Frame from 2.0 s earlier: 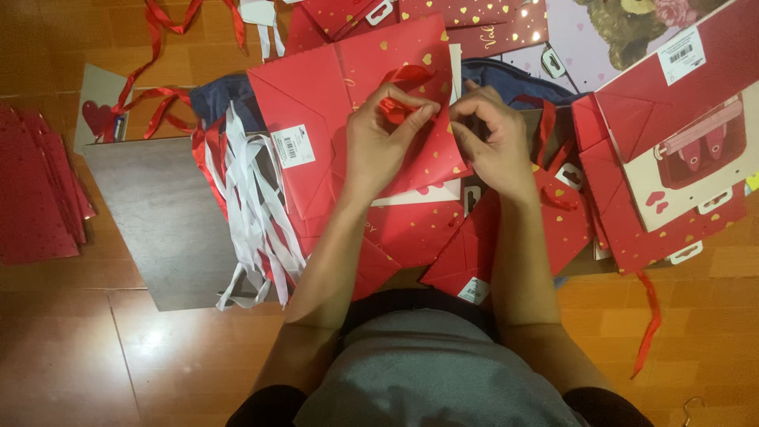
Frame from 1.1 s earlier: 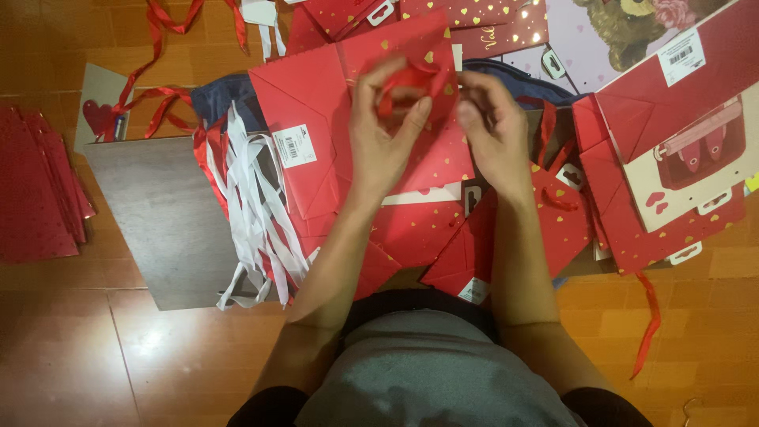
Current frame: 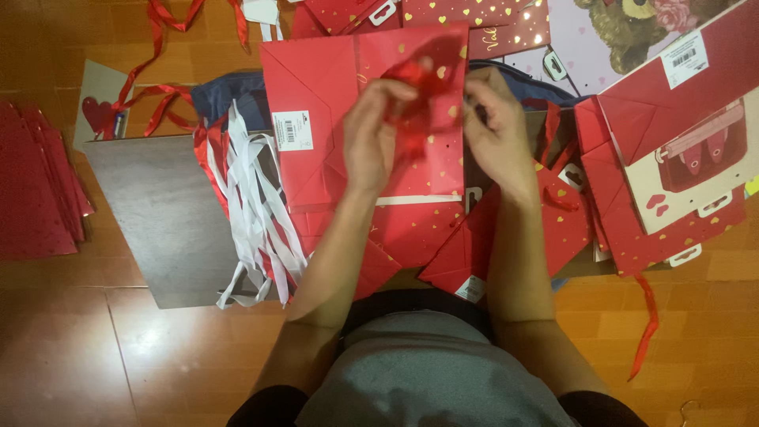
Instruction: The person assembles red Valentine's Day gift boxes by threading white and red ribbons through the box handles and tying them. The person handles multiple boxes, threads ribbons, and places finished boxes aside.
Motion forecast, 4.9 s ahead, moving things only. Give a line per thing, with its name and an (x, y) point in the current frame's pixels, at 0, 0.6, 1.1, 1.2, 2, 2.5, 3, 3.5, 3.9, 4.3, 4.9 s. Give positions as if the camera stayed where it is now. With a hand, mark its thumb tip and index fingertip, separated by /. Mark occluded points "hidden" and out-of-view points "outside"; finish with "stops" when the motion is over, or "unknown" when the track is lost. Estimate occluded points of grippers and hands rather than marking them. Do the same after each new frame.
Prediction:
red Valentine's gift bag with gold hearts: (363, 115) (356, 118) (362, 118) (363, 118) (369, 117) (370, 117) (369, 116) (372, 114) (391, 126) (369, 104) (365, 107)
red satin ribbon handle: (413, 116) (412, 148) (418, 174) (421, 176) (421, 179) (422, 178) (420, 179) (421, 181) (405, 204) (399, 228) (385, 281)
red satin ribbon handle: hidden hidden hidden hidden hidden hidden hidden hidden hidden (458, 111) (448, 132)
left hand: (377, 91)/(410, 96) (431, 105)/(429, 67) (429, 101)/(428, 87) (429, 101)/(428, 91) (427, 101)/(424, 95) (427, 100)/(425, 93) (430, 102)/(429, 97) (421, 96)/(420, 93) (373, 119)/(373, 111) (365, 242)/(372, 253) (438, 132)/(430, 127)
right hand: (455, 101)/(449, 83) (446, 99)/(448, 86) (453, 102)/(460, 97) (455, 102)/(462, 100) (451, 101)/(461, 90) (449, 111)/(455, 105) (455, 111)/(456, 105) (472, 98)/(467, 96) (485, 109)/(487, 86) (466, 172)/(460, 169) (484, 143)/(470, 137)

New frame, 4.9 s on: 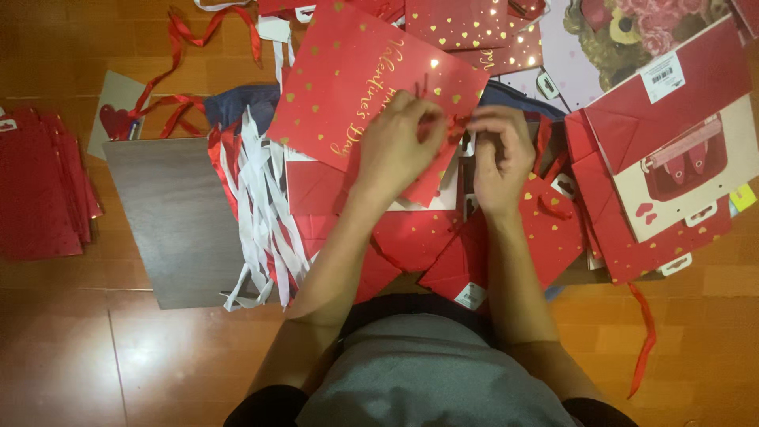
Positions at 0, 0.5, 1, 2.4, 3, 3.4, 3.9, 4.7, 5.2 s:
red Valentine's gift bag with gold hearts: (375, 101) (372, 104) (362, 104) (381, 102) (381, 103) (382, 103) (383, 103) (377, 105) (356, 102)
red satin ribbon handle: (451, 123) (421, 134) (391, 129) (428, 110) (427, 109) (425, 111) (427, 112) (432, 95) (410, 88)
left hand: (441, 125)/(433, 121) (436, 144)/(430, 142) (376, 98)/(398, 74) (443, 110)/(440, 101) (443, 114)/(444, 96) (442, 115)/(440, 98) (441, 119)/(439, 101) (446, 159)/(438, 136) (427, 115)/(409, 114)
right hand: (483, 137)/(470, 131) (420, 163)/(440, 105) (409, 176)/(433, 103) (462, 122)/(466, 100) (465, 112)/(469, 107) (465, 117)/(470, 114) (459, 115)/(465, 112) (473, 107)/(475, 92) (446, 138)/(444, 122)

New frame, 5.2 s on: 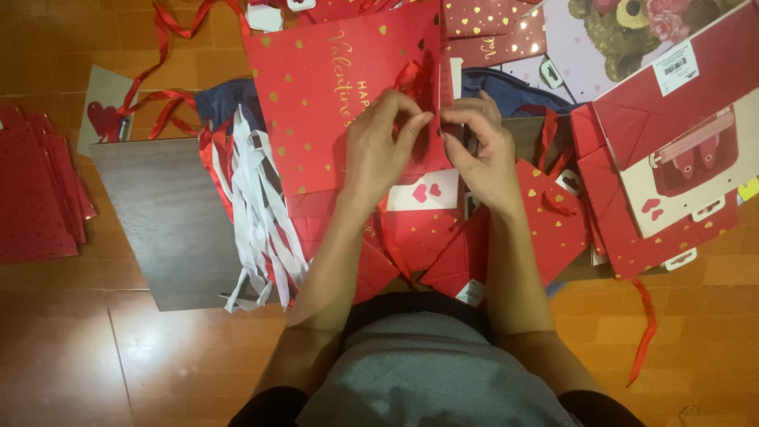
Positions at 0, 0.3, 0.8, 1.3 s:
red satin ribbon handle: (410, 85) (406, 93) (420, 97) (419, 100)
left hand: (427, 113)/(409, 112) (415, 105)/(402, 107) (431, 127)/(426, 105) (429, 129)/(425, 118)

